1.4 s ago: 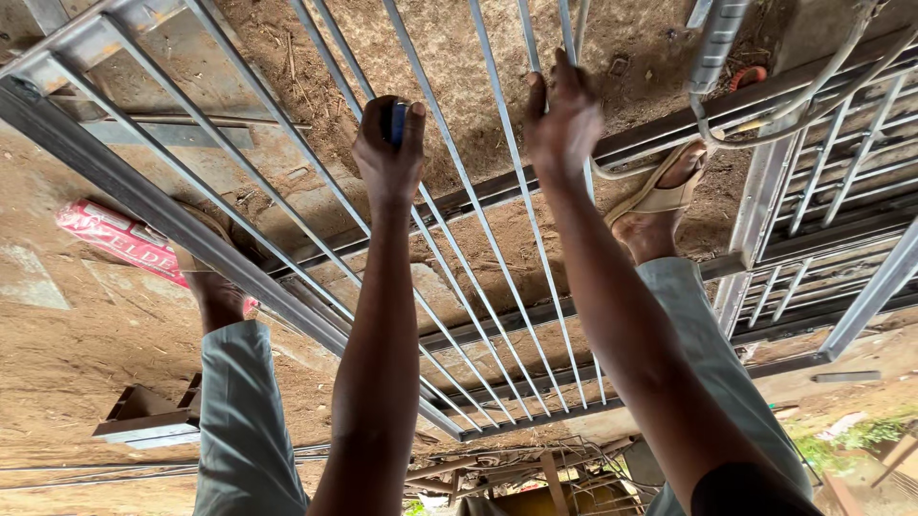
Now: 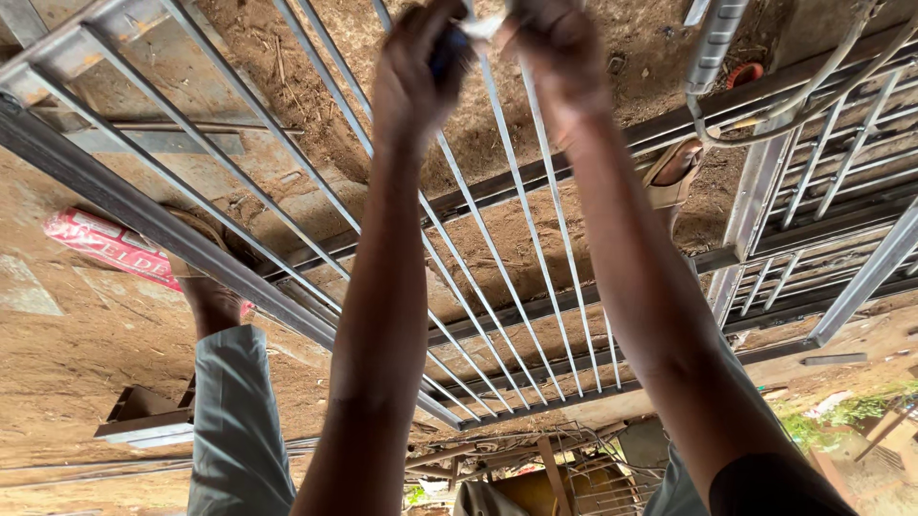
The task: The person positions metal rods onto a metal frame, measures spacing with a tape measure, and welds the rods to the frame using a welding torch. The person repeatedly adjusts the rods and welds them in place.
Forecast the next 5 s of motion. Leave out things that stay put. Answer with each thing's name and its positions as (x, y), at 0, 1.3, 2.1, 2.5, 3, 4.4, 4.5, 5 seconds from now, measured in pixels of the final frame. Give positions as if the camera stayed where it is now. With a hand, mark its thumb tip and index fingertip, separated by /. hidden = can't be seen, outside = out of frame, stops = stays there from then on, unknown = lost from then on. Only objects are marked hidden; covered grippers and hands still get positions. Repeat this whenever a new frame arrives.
blue tape measure: (448, 50) hidden (340, 2) outside outside outside (362, 13) (457, 99)
thin square metal rod: (551, 179) (532, 136) (515, 113) (514, 108) (514, 106) (517, 106) (521, 109) (536, 113)
right hand: (505, 38)/(507, 25) (519, 103)/(514, 86) (515, 122)/(515, 109) (513, 119)/(516, 99) (514, 116)/(516, 99) (516, 115)/(516, 96) (516, 111)/(516, 93) (520, 95)/(518, 75)

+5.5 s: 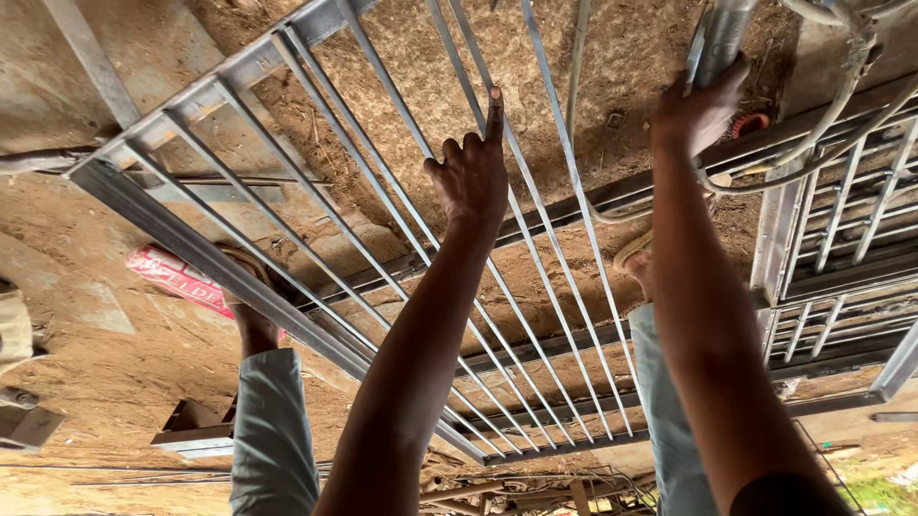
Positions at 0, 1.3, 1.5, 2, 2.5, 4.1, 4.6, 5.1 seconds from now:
welding torch with grey handle: (721, 40) (583, 101) (583, 92) (593, 95) (597, 91) hidden hidden (611, 112)
thin square metal rod: (531, 186) (539, 198) (538, 197) (540, 200) (542, 197) (573, 265) (579, 262) (563, 254)
right hand: (700, 62)/(745, 56) (542, 151)/(557, 132) (546, 150)/(559, 128) (570, 134)/(573, 124) (570, 134)/(572, 132) (617, 251)/(613, 260) (585, 289)/(586, 294) (580, 300)/(580, 301)

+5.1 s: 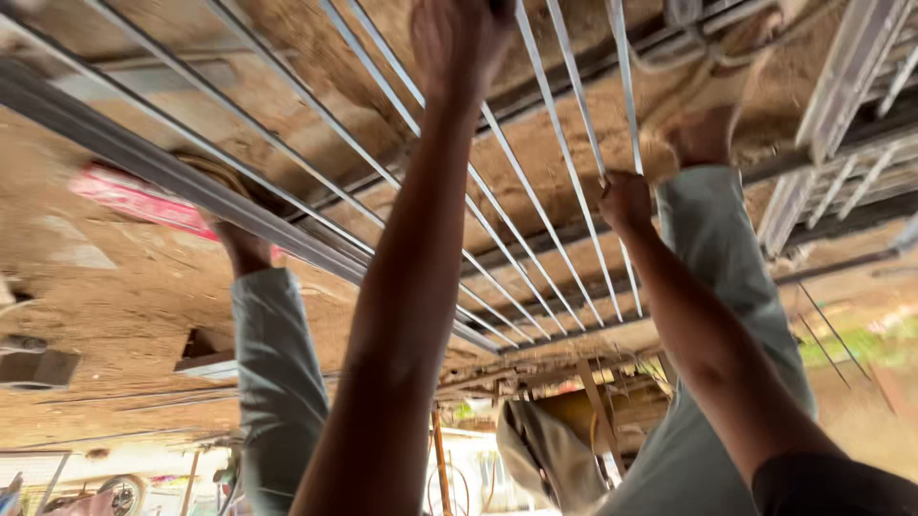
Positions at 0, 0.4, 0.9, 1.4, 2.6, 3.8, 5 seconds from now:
blue tape measure: (498, 7) outside outside outside outside outside hidden
thin square metal rod: (587, 122) outside stops
thin square metal rod: (556, 126) (556, 126) (556, 126) (507, 49) (489, 50) (486, 47) (477, 34)
right hand: (604, 178)/(604, 180) (461, 42)/outside outside outside outside outside outside

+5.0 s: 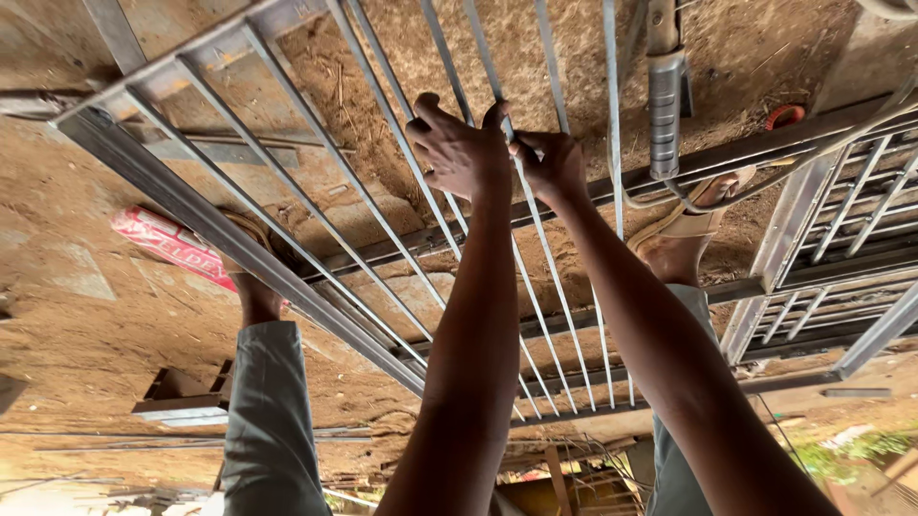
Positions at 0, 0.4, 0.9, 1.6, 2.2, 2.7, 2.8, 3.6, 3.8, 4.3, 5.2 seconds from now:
welding torch with grey handle: (666, 86) (666, 86) (676, 85) (600, 93) (605, 90) (592, 99) (596, 98) (599, 95) (599, 96) (591, 93) (702, 91)
left hand: (513, 103)/(415, 103) (506, 96)/(433, 105) (507, 102)/(433, 107) (504, 96)/(440, 103) (500, 94)/(435, 103) (504, 95)/(442, 97) (500, 100)/(436, 98) (505, 93)/(431, 102) (506, 94)/(427, 97) (504, 96)/(439, 102) (502, 93)/(441, 100)
right hand: (513, 143)/(508, 141) (567, 119)/(574, 110) (648, 107)/(693, 101) (613, 120)/(579, 100) (644, 71)/(578, 79) (625, 104)/(577, 101) (623, 93)/(572, 112) (624, 89)/(567, 109) (626, 89)/(567, 112) (621, 85)/(566, 104) (676, 108)/(713, 100)

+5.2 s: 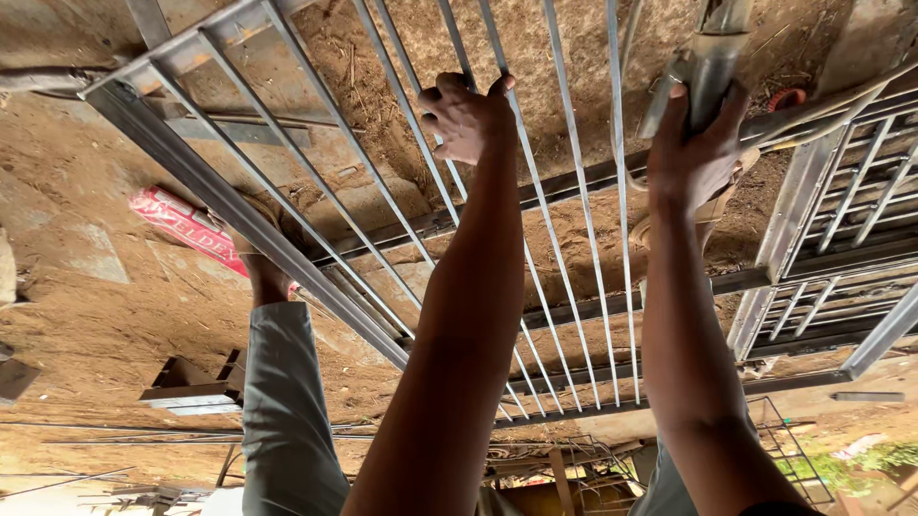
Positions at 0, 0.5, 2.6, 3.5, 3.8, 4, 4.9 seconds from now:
blue tape measure: hidden (449, 129) hidden (318, 58) stops
welding torch with grey handle: (711, 75) (662, 85) (645, 100) stops
thin square metal rod: (536, 175) (513, 122) stops
thin square metal rod: (463, 63) (463, 63) (493, 181) (490, 171) stops
left hand: (514, 79)/(456, 86) (481, 105)/(434, 97) unknown
right hand: (685, 91)/(722, 83) (656, 95)/(689, 85) (480, 140)/(470, 122) (480, 140)/(472, 120) (478, 142)/(468, 122) stops

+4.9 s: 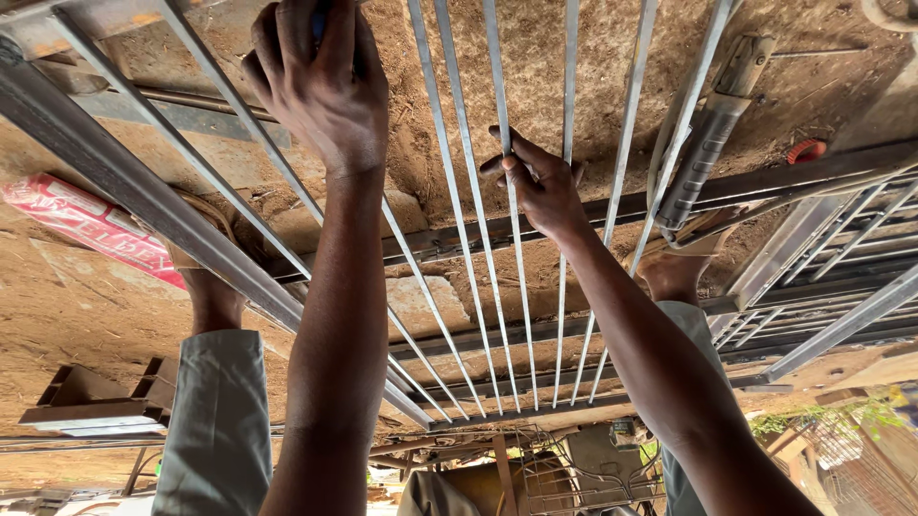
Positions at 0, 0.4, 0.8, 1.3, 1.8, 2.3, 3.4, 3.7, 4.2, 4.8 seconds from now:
blue tape measure: (320, 26) (313, 25) (434, 133) hidden hidden hidden hidden hidden hidden hidden
welding torch with grey handle: (716, 129) (716, 129) (716, 129) (716, 129) (719, 97) (750, 189) (640, 132) (641, 130) (657, 147) (632, 148)
thin square metal rod: (512, 189) (508, 189) (512, 191) (516, 196) (525, 216) (518, 214) stops
left hand: (349, 0)/outside (350, 3)/outside (480, 112)/(406, 70) (499, 90)/(462, 101) (497, 98)/(468, 117) (485, 96)/(457, 112) (466, 116)/(464, 118) (479, 116)/(464, 120) (489, 105)/(462, 116) (456, 77)/(448, 89)
right hand: (504, 159)/(495, 128) (504, 159)/(494, 134) (504, 154)/(501, 123) (508, 140)/(508, 110) (679, 103)/(704, 107) (717, 227)/(728, 140) (600, 142)/(605, 77) (600, 139)/(604, 79) (608, 140)/(612, 82) (566, 147)/(602, 93)

